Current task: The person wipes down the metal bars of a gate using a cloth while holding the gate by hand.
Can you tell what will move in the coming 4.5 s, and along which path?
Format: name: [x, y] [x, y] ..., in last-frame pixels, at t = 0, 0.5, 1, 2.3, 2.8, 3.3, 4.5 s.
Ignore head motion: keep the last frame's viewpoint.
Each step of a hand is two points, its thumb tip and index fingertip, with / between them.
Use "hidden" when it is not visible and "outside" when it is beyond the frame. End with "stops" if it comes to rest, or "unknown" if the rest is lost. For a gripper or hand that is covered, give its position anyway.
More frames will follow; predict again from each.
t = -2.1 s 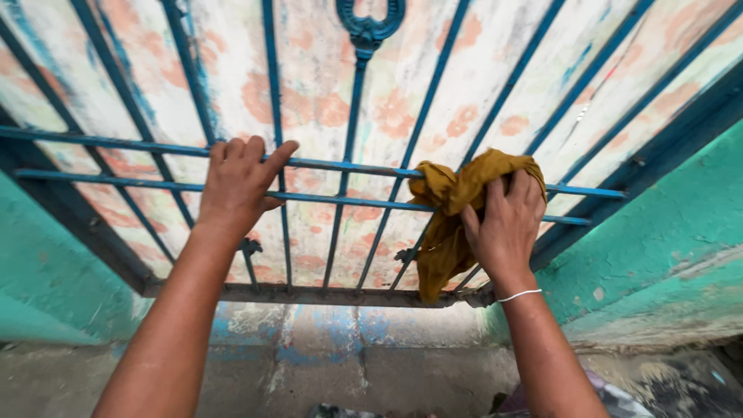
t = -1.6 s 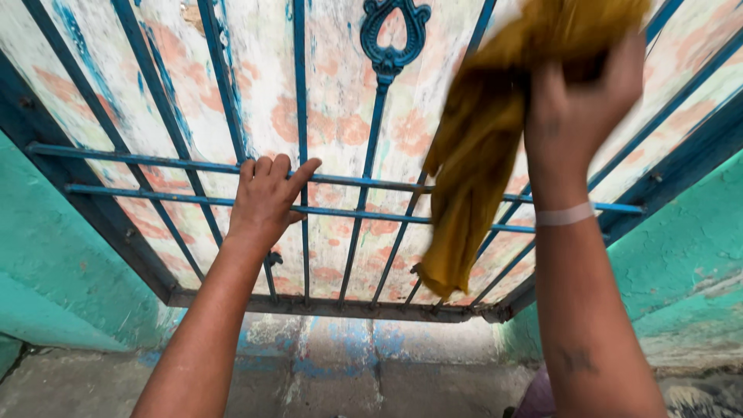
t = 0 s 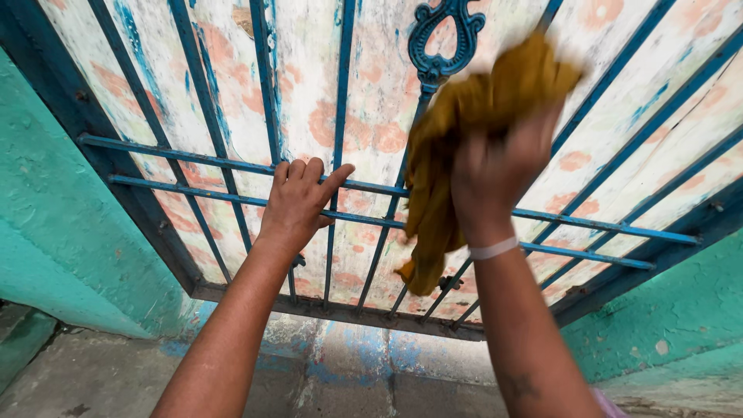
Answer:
mustard yellow cloth: [459, 139] [400, 131] [412, 132] [388, 223] [333, 160] [296, 180] [375, 186]
left hand: [324, 219]/[349, 164] [329, 222]/[349, 169] [327, 221]/[350, 166] [328, 214]/[347, 169] [339, 216]/[335, 172] [325, 227]/[322, 194] [307, 193]/[264, 117]
right hand: [472, 115]/[501, 82] outside/[470, 15] [453, 19]/[464, 10] [394, 225]/[397, 219] [376, 2]/[380, 13] [340, 113]/[336, 98] [419, 121]/[416, 107]

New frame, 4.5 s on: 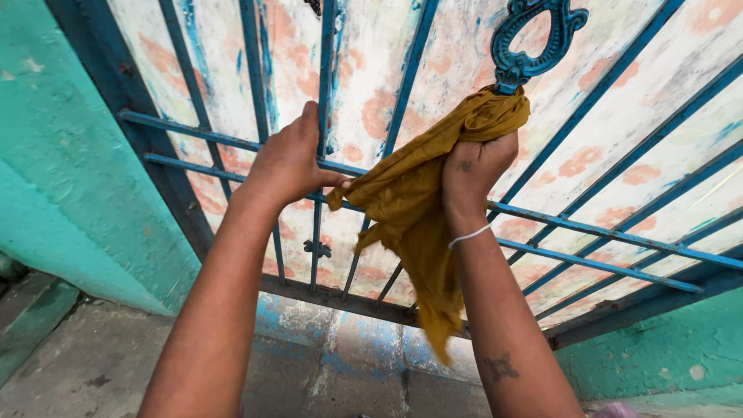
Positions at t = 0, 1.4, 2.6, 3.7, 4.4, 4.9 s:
mustard yellow cloth: [424, 186] [546, 155] hidden [536, 259] [522, 257] [535, 262]
left hand: [348, 186]/[312, 104] [354, 153]/[314, 152] [345, 150]/[306, 155] [332, 194]/[302, 145] [337, 199]/[299, 143] [332, 199]/[294, 141]
right hand: [479, 122]/[477, 107] [684, 10]/outside unknown

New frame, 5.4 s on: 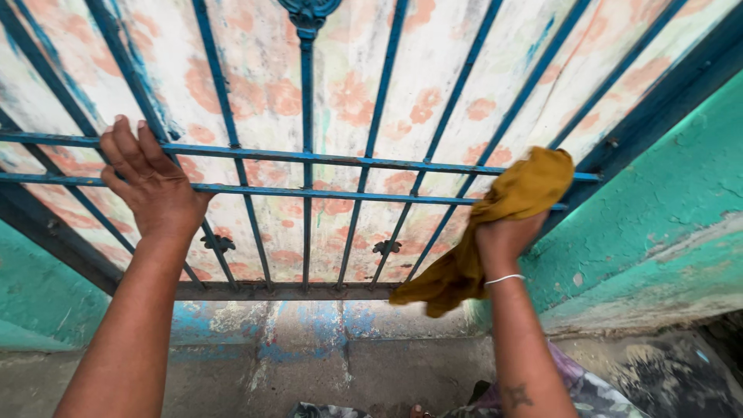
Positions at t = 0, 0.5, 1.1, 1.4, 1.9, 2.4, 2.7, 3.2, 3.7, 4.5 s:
mustard yellow cloth: [505, 209] [486, 211] [418, 292] [460, 266] [452, 289] [627, 219] [621, 143] [552, 227] [610, 185] [509, 244]
left hand: [211, 184]/[141, 133] [213, 186]/[139, 134] [305, 235]/[267, 175] [402, 299]/[405, 263] [458, 283]/[463, 243] [452, 215]/[450, 161] [440, 167]/[427, 118] [435, 166]/[424, 121] [425, 193]/[437, 147] [441, 188]/[422, 158]
right hand: [489, 199]/[512, 179] [474, 195]/[495, 176] [423, 278]/[413, 261] [492, 246]/[485, 221] [470, 313]/[482, 242] [695, 175]/outside [682, 101]/[739, 63] [579, 220]/[600, 188] [682, 144]/[676, 128] [559, 221]/[563, 208]

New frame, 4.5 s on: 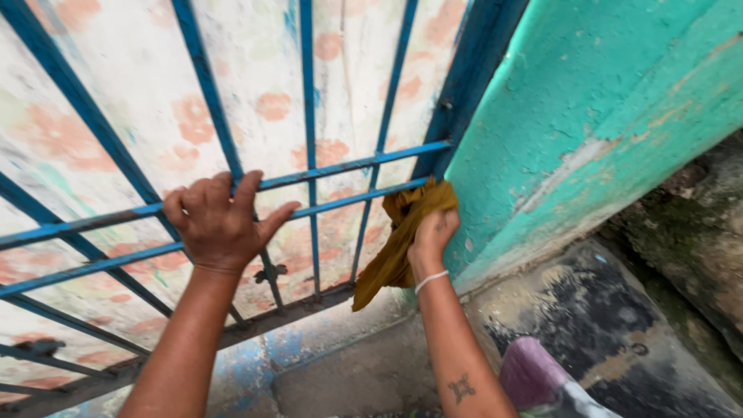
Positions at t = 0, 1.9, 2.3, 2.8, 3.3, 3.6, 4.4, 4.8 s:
mustard yellow cloth: [401, 232] [469, 79] [447, 146] [476, 163] [483, 30] [464, 73] [508, 56] [472, 73]
left hand: [293, 205]/[254, 179] [268, 190]/[256, 177] stops
right hand: [440, 195]/[440, 180] outside [491, 64]/[517, 47] [526, 90]/[541, 72] outside outside outside outside

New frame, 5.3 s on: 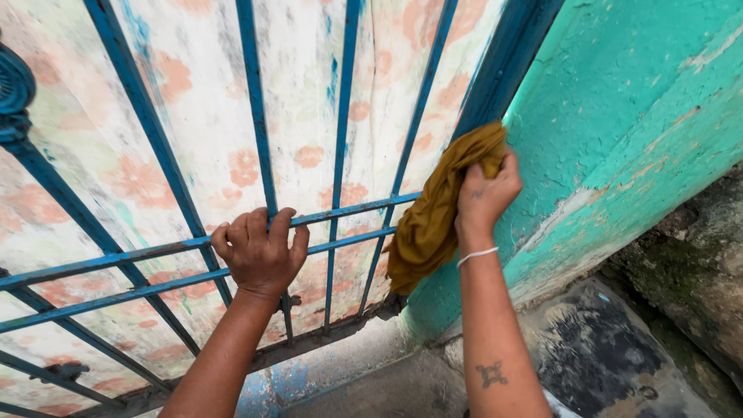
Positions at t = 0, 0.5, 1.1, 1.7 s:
mustard yellow cloth: [439, 203] [458, 240] [477, 118] [439, 209]
right hand: [474, 159]/[487, 141] [506, 213]/[523, 199] outside [472, 151]/[491, 136]

